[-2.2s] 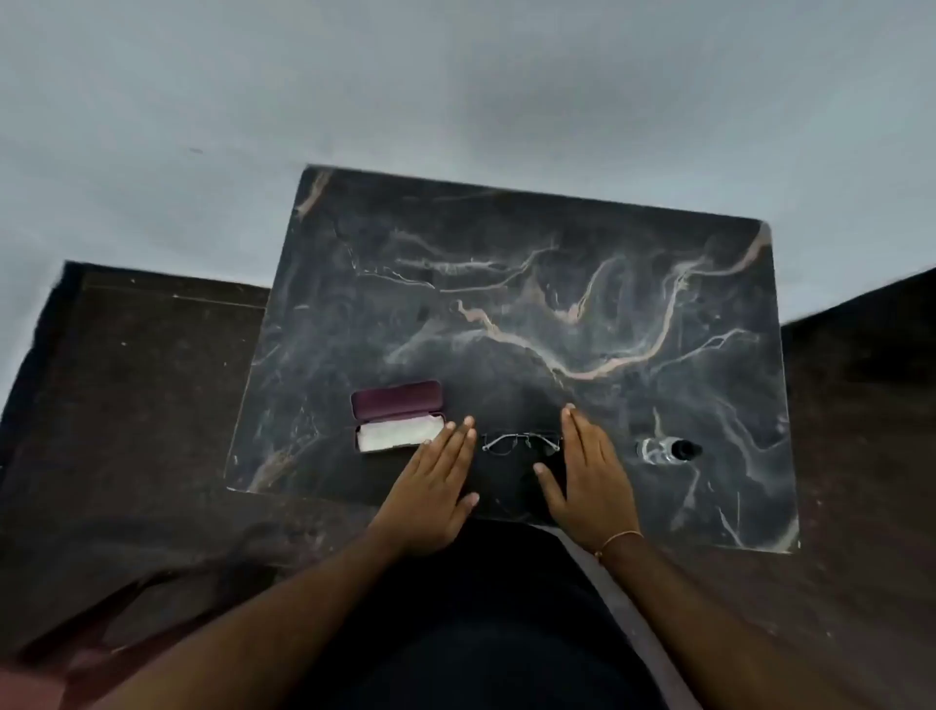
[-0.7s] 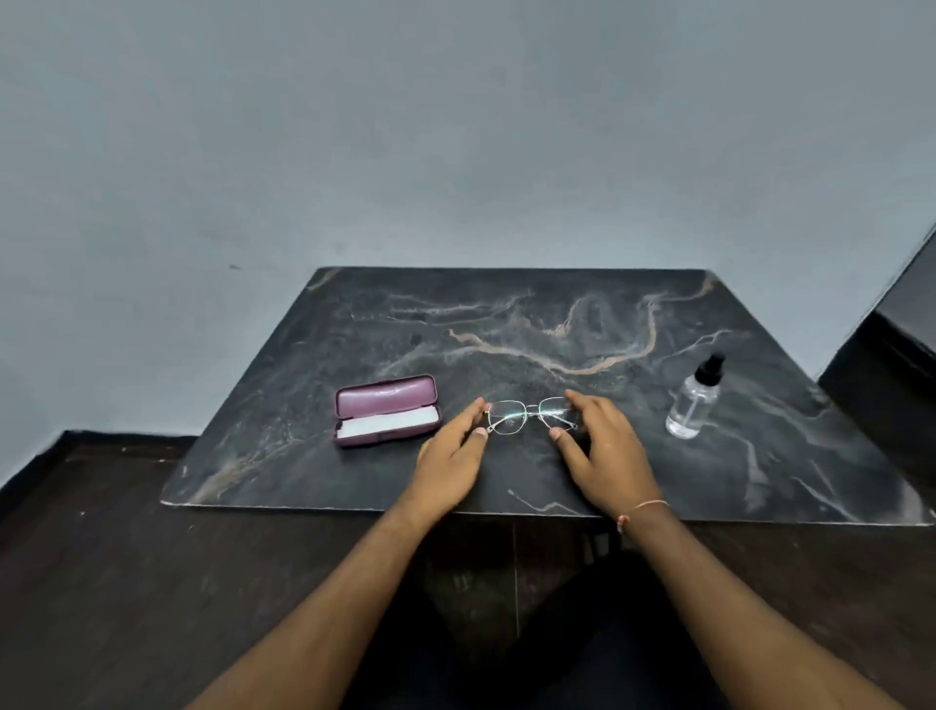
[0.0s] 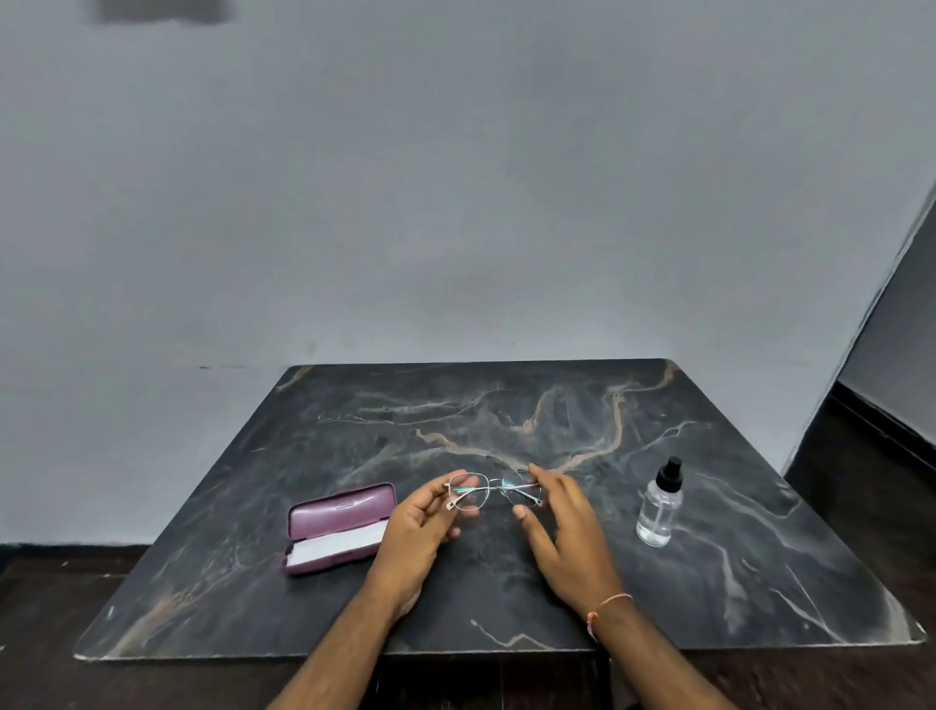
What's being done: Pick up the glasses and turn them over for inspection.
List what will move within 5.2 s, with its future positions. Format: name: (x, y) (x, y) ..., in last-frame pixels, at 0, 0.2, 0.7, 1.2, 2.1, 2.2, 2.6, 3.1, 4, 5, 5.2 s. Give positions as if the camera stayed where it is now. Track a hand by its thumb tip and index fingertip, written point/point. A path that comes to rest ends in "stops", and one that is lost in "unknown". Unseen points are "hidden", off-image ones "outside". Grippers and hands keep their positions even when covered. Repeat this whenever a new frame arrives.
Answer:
metal-framed glasses: (494, 489) (490, 492) (504, 491) (507, 498) (522, 513) (515, 511) (510, 509) (508, 503) stops
clear spray bottle with black nozzle: (661, 504) (661, 504) (661, 504) (661, 504) (661, 504) (661, 504) (661, 504) (634, 519) (551, 544) (565, 531) (542, 534)
left hand: (456, 499)/(464, 476) (453, 507)/(457, 479) (452, 490)/(465, 468) (449, 497)/(466, 475) (466, 513)/(476, 503) (461, 510)/(471, 506) (456, 504)/(467, 505) (454, 499)/(467, 503) stops
right hand: (518, 507)/(525, 466) (515, 505)/(523, 461) (535, 505)/(551, 457) (543, 521)/(557, 464) (574, 515)/(564, 476) (565, 515)/(563, 474) (647, 514)/(710, 474) (619, 516)/(669, 460) (528, 537)/(534, 494) (539, 527)/(557, 467) (520, 542)/(538, 464)

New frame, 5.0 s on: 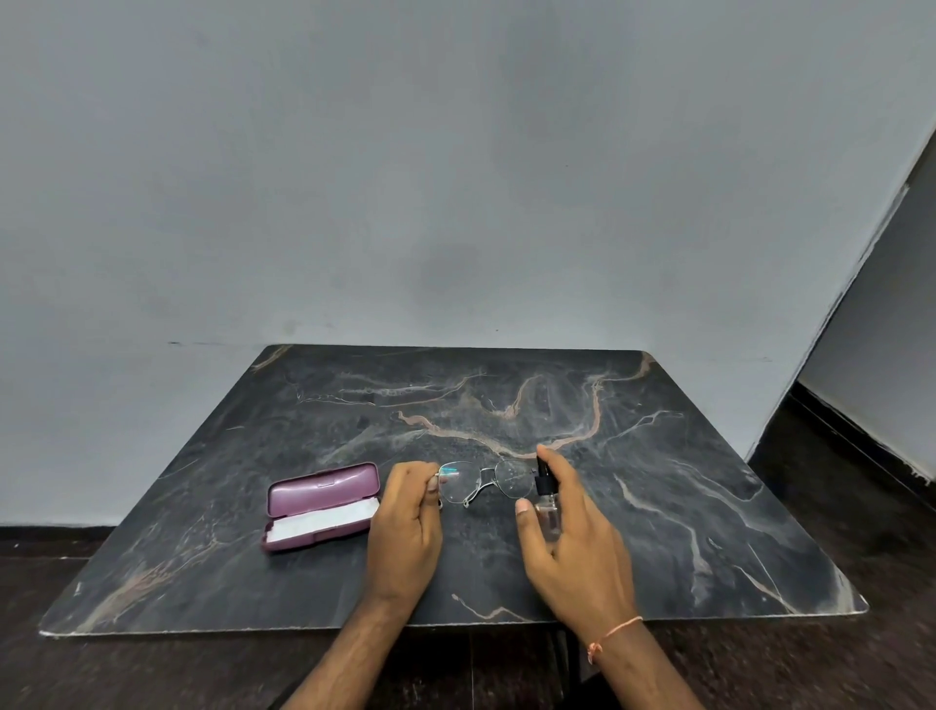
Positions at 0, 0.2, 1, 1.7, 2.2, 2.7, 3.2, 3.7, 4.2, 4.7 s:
metal-framed glasses: (487, 482) (486, 483) (476, 484) (487, 482) (487, 475) (509, 476) (504, 468) (501, 471) (491, 487) (477, 481)
clear spray bottle with black nozzle: (548, 508) (527, 511) (499, 522) (607, 502) (613, 515) (613, 515) (613, 515) (613, 515) hidden hidden
left hand: (430, 476)/(444, 479) (432, 476)/(446, 478) (434, 476)/(445, 477) (430, 476)/(444, 478) (428, 465)/(446, 470) (436, 469)/(459, 462) (429, 469)/(452, 461) (434, 475)/(457, 457) (470, 485)/(476, 465) (436, 475)/(439, 459)
right hand: (523, 504)/(542, 447) (505, 519)/(525, 443) (474, 531)/(490, 459) (580, 500)/(621, 451) (579, 517)/(655, 454) (475, 483)/(447, 500) (462, 433)/(462, 445) (509, 411)/(507, 426) (536, 413)/(538, 421) (543, 421)/(551, 420)

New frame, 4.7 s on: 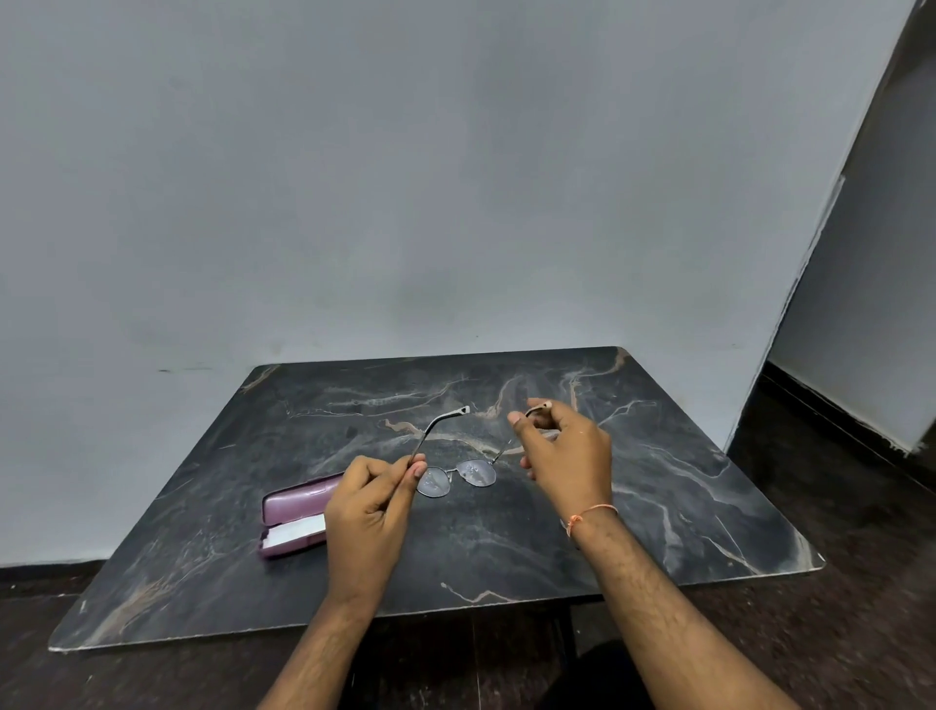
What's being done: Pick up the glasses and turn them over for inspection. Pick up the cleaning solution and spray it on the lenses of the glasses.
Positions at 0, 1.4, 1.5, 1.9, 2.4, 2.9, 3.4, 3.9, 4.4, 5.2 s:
metal-framed glasses: (456, 471) (474, 482) (473, 483) (463, 482) (472, 483) (471, 482) (471, 483) (471, 486) (481, 498) (486, 480)
clear spray bottle with black nozzle: hidden (515, 534) (509, 532) (473, 499) (506, 490) (526, 498) (605, 465) (616, 472) stops
left hand: (418, 469)/(420, 453) (437, 470)/(436, 455) (435, 471)/(434, 457) (433, 472)/(433, 457) (432, 472)/(433, 455) (433, 469)/(432, 451) (433, 469)/(433, 452) (437, 474)/(440, 459) (451, 481)/(453, 458) (453, 498)/(457, 492)
right hand: (515, 413)/(522, 412) (505, 521)/(511, 451) (498, 507)/(498, 451) (454, 499)/(447, 449) (486, 487)/(485, 430) (509, 500)/(501, 453) (585, 465)/(599, 424) (601, 472)/(652, 431) (559, 457)/(543, 489) (551, 526)/(553, 531)

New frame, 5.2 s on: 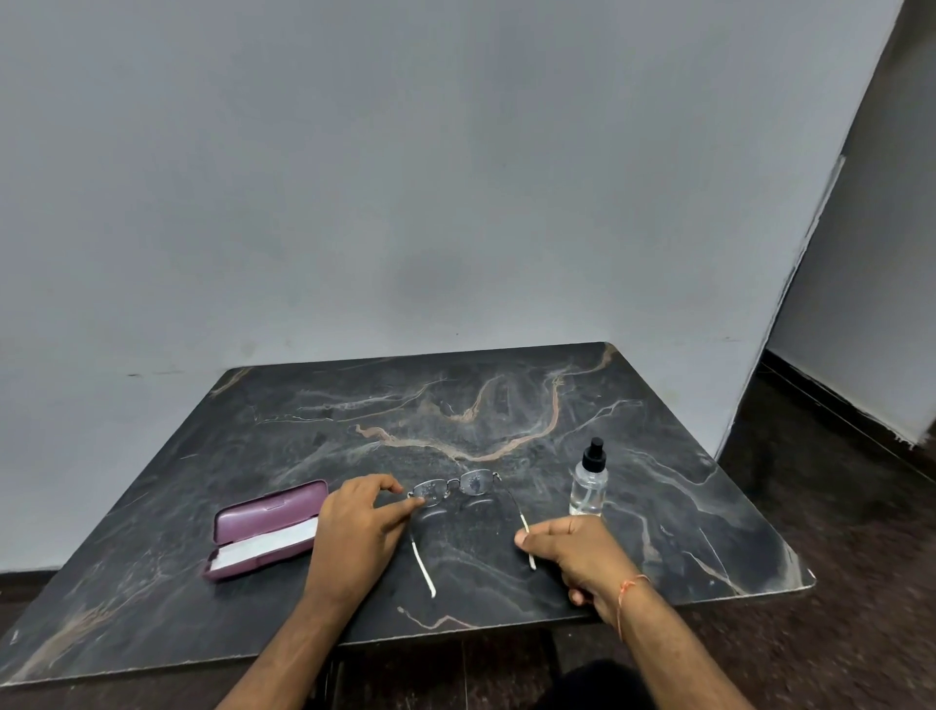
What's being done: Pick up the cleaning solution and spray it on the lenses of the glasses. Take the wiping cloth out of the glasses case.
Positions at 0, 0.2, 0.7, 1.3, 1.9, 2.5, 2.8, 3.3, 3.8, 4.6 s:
white wiping cloth: (265, 545) (265, 545) (265, 545) (265, 545) (247, 561) (255, 533) (319, 537) (405, 569) (435, 561) (449, 555)
left hand: (412, 513)/(419, 505) (411, 512)/(422, 500) (347, 520)/(353, 485) (245, 551)/(236, 525) (270, 581)/(237, 519) (259, 563)/(238, 529) (240, 547)/(227, 520) (410, 522)/(406, 502) (411, 530)/(420, 508) (435, 541)/(434, 539)
right hand: (517, 541)/(520, 546) (514, 544)/(520, 550) (521, 532)/(535, 522) (342, 523)/(347, 507) (275, 559)/(304, 549) (291, 521)/(295, 526) (351, 512)/(353, 514) (418, 530)/(422, 517) (449, 543)/(449, 511) (444, 564)/(451, 532)

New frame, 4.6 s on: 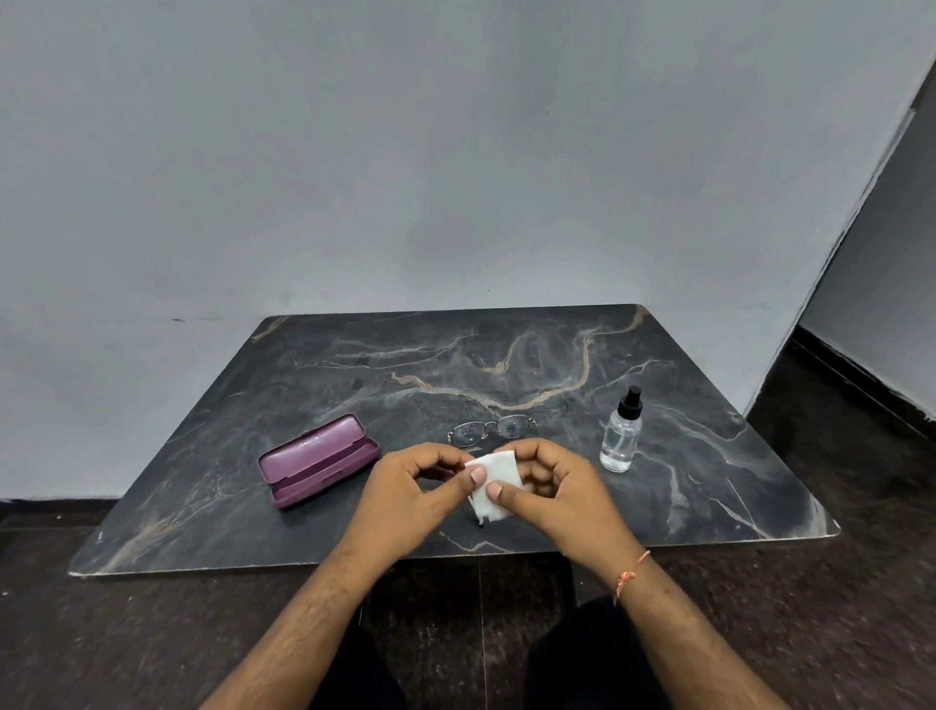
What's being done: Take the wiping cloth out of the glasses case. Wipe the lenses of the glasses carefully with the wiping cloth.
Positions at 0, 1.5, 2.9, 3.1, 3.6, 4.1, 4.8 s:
white wiping cloth: (494, 482) (481, 431) (479, 425) (466, 432) (474, 439) stops
left hand: (479, 471)/(479, 468) (458, 459)/(460, 452) (456, 457)/(457, 454) (457, 452)/(456, 456) (453, 456)/(454, 454) (453, 452)/(455, 453) (450, 459)/(456, 452)
right hand: (488, 491)/(495, 463) (480, 446)/(473, 439) (483, 445)/(475, 434) (474, 457)/(464, 444) (478, 458)/(472, 457) stops

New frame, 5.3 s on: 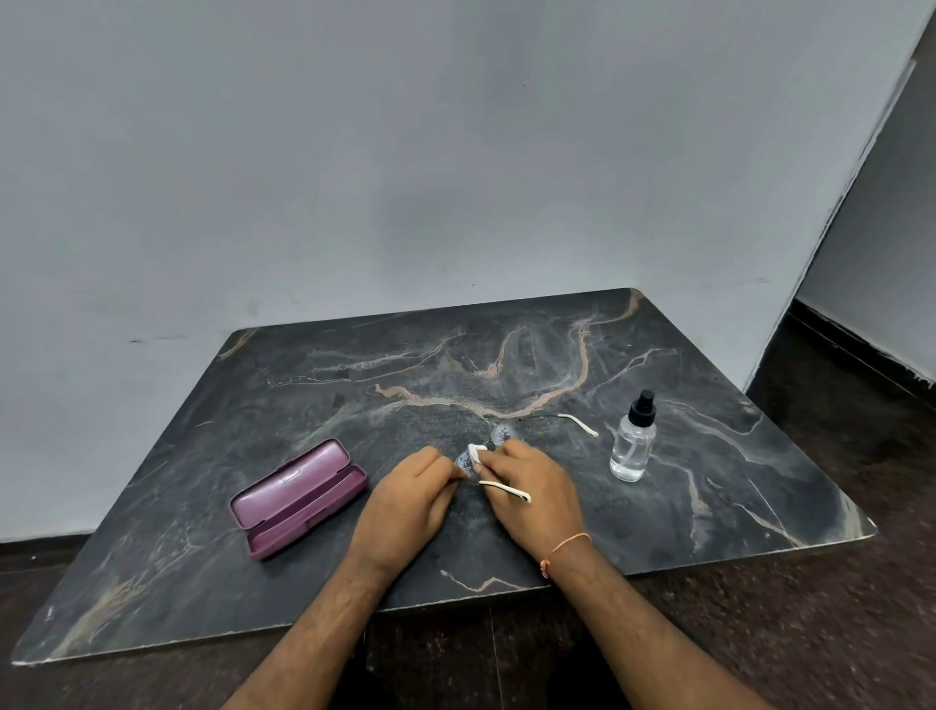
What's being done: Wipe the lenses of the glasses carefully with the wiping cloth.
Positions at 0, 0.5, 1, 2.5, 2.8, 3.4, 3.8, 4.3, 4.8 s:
metal-framed glasses: (488, 447) (490, 446) (489, 451) (470, 473) stops
white wiping cloth: (477, 454) (472, 454) (465, 463) (488, 446) (492, 452) (482, 462) (485, 463) (491, 470) (482, 458)
left hand: (455, 480)/(455, 481) (454, 480)/(452, 483) (451, 479)/(449, 483) (432, 501)/(436, 500) stops
right hand: (476, 463)/(472, 460) (475, 467)/(466, 455) (475, 482)/(458, 463) (492, 459)/(484, 442) (495, 461)/(486, 448) (493, 474)/(484, 463) (496, 471)/(488, 464) (498, 469)/(499, 471) (491, 468)/(483, 453)

